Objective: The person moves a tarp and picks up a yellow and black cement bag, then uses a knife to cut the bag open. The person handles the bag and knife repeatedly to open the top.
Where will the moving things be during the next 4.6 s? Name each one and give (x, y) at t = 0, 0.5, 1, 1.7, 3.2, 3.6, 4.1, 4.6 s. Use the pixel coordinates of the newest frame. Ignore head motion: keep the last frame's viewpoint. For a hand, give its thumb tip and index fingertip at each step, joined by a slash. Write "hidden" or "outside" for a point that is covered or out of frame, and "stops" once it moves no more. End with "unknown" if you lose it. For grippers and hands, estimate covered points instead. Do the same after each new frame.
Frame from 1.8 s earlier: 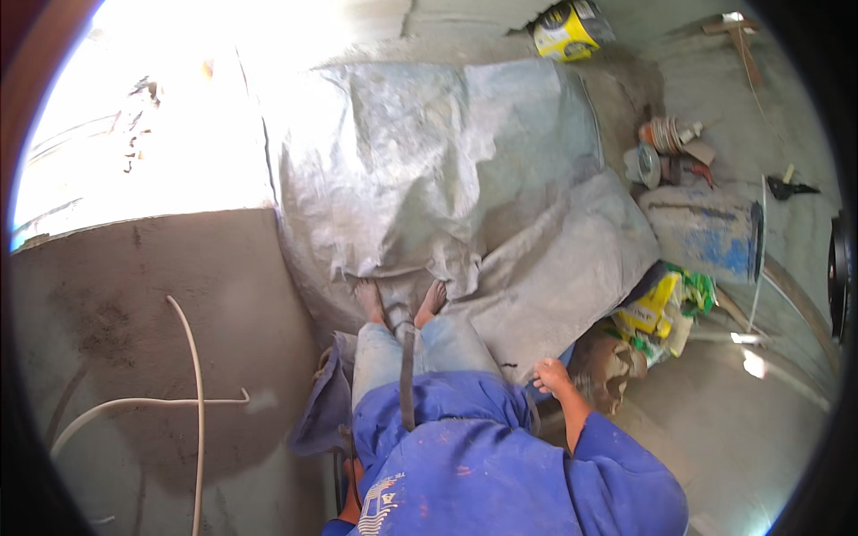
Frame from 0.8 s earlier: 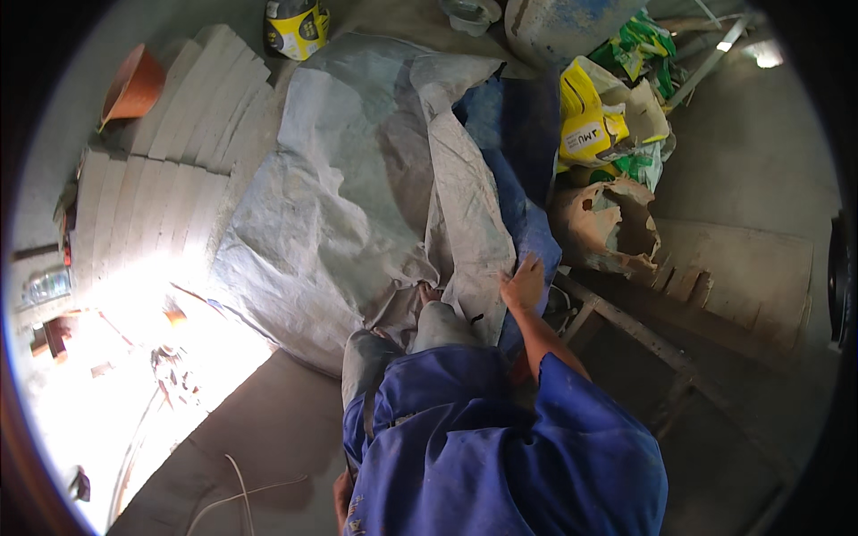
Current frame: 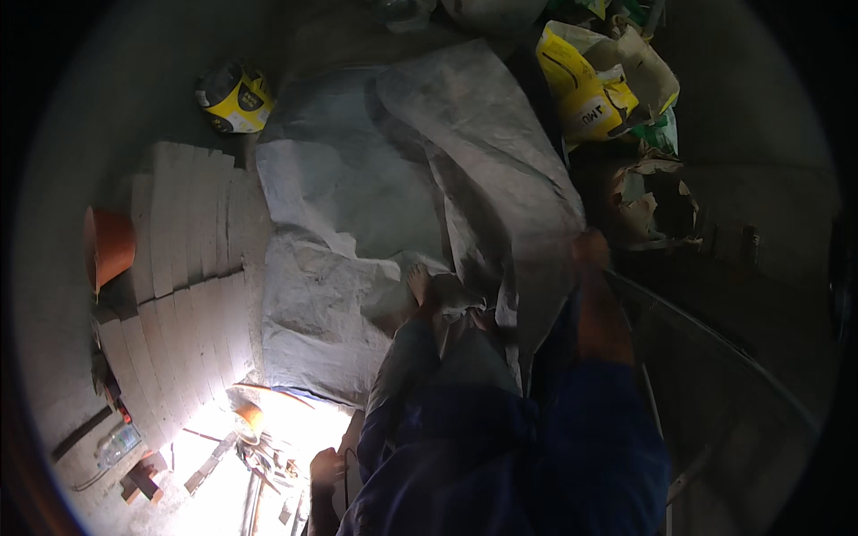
grey and blue tarp: (422, 214) (447, 200) (412, 189) (421, 184) (504, 164) (480, 188) (519, 173) (510, 220)
left hand: (331, 451)/(332, 450) (317, 408)/(320, 403) (352, 319)/(342, 297) (465, 275)/(463, 235) (495, 63)/(468, 38) (505, 56)/(485, 43) (542, 2)/(542, 8) (563, 16)/(553, 12)
right hand: (573, 238)/(580, 238) (617, 244)/(624, 247) (522, 273)/(526, 265) (519, 238)/(514, 250) (588, 320)/(600, 303) (537, 346)/(556, 326) (604, 301)/(624, 305) (596, 232)/(604, 283)

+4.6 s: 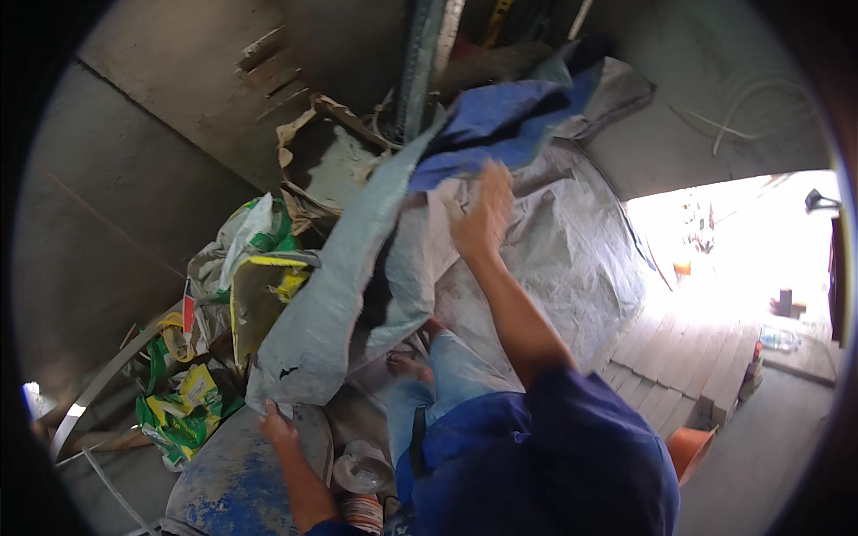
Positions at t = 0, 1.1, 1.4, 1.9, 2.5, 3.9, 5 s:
grey and blue tarp: (449, 248) (452, 255) (465, 239) (493, 229) (475, 200) (427, 262) (427, 262)
left hand: (266, 400)/(266, 406) (430, 349)/(403, 326) (434, 328)/(412, 303) (371, 266)/(358, 256) (364, 286)/(335, 288) (404, 328)/(406, 298) (576, 245)/(567, 233)
right hand: (453, 202)/(495, 164) (397, 307)/(393, 300) (369, 260)/(375, 253) (535, 221)/(536, 215) (441, 108)/(459, 94) (465, 455)/(461, 459) (573, 365)/(562, 369)

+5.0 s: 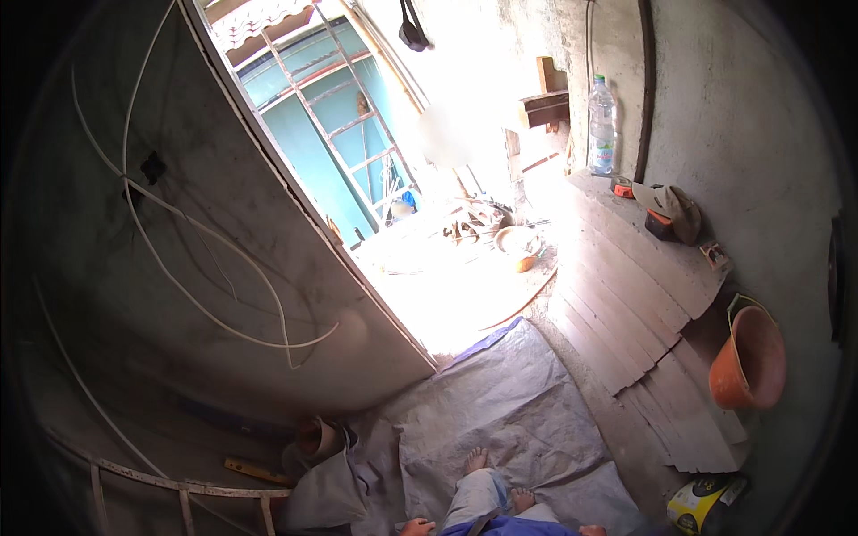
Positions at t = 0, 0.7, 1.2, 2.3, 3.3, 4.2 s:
left hand: (438, 515)/(430, 508) (423, 455)/(420, 450) (486, 498)/(480, 492) (604, 516)/(601, 513) outside (702, 526)/(706, 504)
right hand: (570, 521)/(576, 518) (563, 518)/(568, 517) outside outside outside (737, 484)/(733, 493)

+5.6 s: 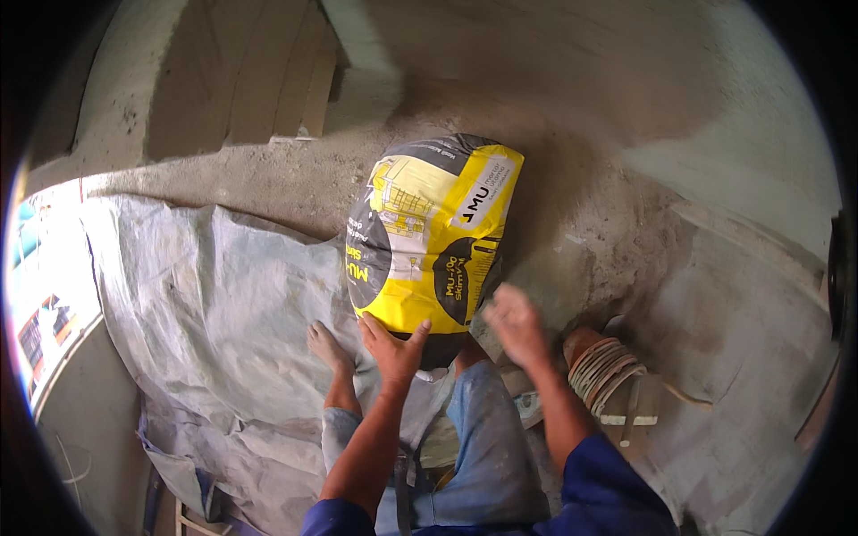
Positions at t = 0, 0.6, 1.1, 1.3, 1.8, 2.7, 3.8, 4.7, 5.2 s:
yellow and black cement bag: (429, 241) (423, 253) (403, 249) (397, 253) (401, 256) (414, 244) (330, 372) (241, 368) (242, 364)
left hand: (423, 323)/(361, 310) (432, 333)/(364, 317) (435, 331)/(371, 315) (437, 328)/(375, 314) (428, 325)/(371, 305) (408, 313)/(350, 296) (347, 431)/(354, 421) (262, 387)/(263, 382) (293, 420)/(313, 407)
right hand: (480, 313)/(496, 292) (397, 154)/(395, 118) (462, 125)/(466, 149) (476, 132)/(480, 156) (476, 165)/(505, 179) (502, 178)/(502, 182) (414, 376)/(425, 378) (266, 373)/(249, 341) (266, 362)/(255, 326)

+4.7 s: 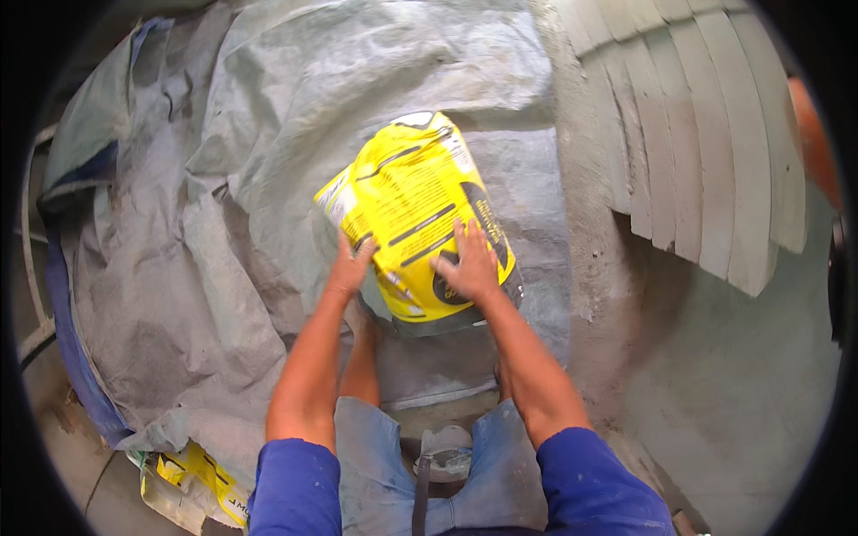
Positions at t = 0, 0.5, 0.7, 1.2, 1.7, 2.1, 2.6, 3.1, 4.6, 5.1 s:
yellow and black cement bag: (420, 221) (410, 215) (407, 215) (412, 233) (419, 226) (418, 189) (320, 240) (353, 221) (217, 169) (192, 176)
left hand: (366, 245)/(347, 233) (371, 320)/(379, 326) (353, 296)/(365, 304) (307, 251)/(308, 258) (319, 264)/(325, 272) (335, 250)/(346, 252) (230, 271)/(254, 288) (290, 317)/(299, 323) (189, 173)/(163, 197) (212, 146)/(176, 174)
right hand: (437, 263)/(464, 225) (441, 255)/(467, 220) (455, 233)/(475, 215) (502, 239)/(515, 226) (500, 219)/(495, 232) (576, 143)/(554, 168) (408, 112)/(439, 44) (455, 53)/(468, 17) (301, 136)/(328, 96) (245, 100)/(273, 51)

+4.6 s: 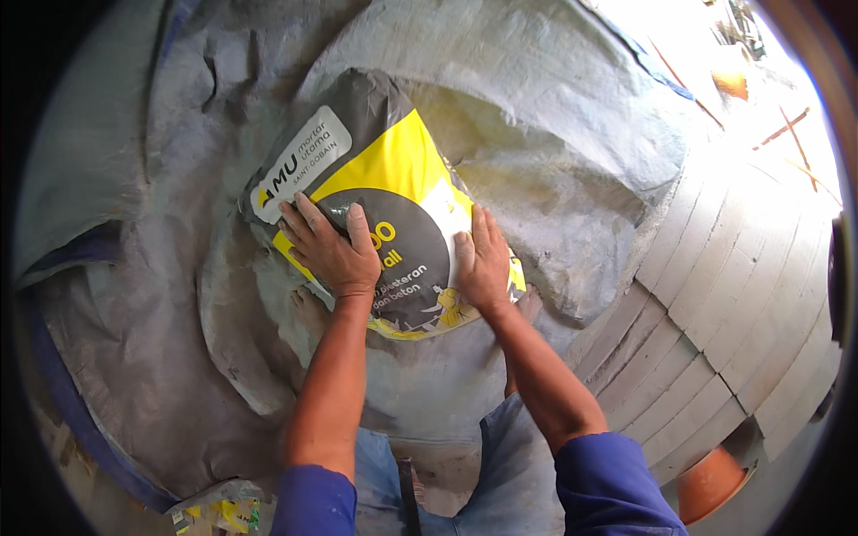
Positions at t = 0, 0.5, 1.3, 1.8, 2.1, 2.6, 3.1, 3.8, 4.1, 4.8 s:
yellow and black cement bag: (382, 214) (345, 198) (380, 207) (399, 217) (393, 267) (339, 261) (364, 262) (366, 241) (371, 231) (373, 212)
left hand: (358, 207)/(297, 197) (387, 191)/(318, 177) (304, 275)/(306, 275) (307, 283)/(307, 282) (303, 347)/(307, 325) (227, 276)/(237, 271) (270, 315)/(268, 321) (287, 290)/(293, 288) (293, 284)/(311, 301) (306, 317)/(313, 326)
right hand: (466, 239)/(489, 211) (457, 197)/(492, 166) (502, 208)/(514, 200) (511, 212)/(514, 195) (536, 204)/(492, 223) (436, 247)/(441, 207) (487, 249)/(479, 220) (485, 214)/(489, 200) (485, 215)/(489, 208) (518, 197)/(530, 186)

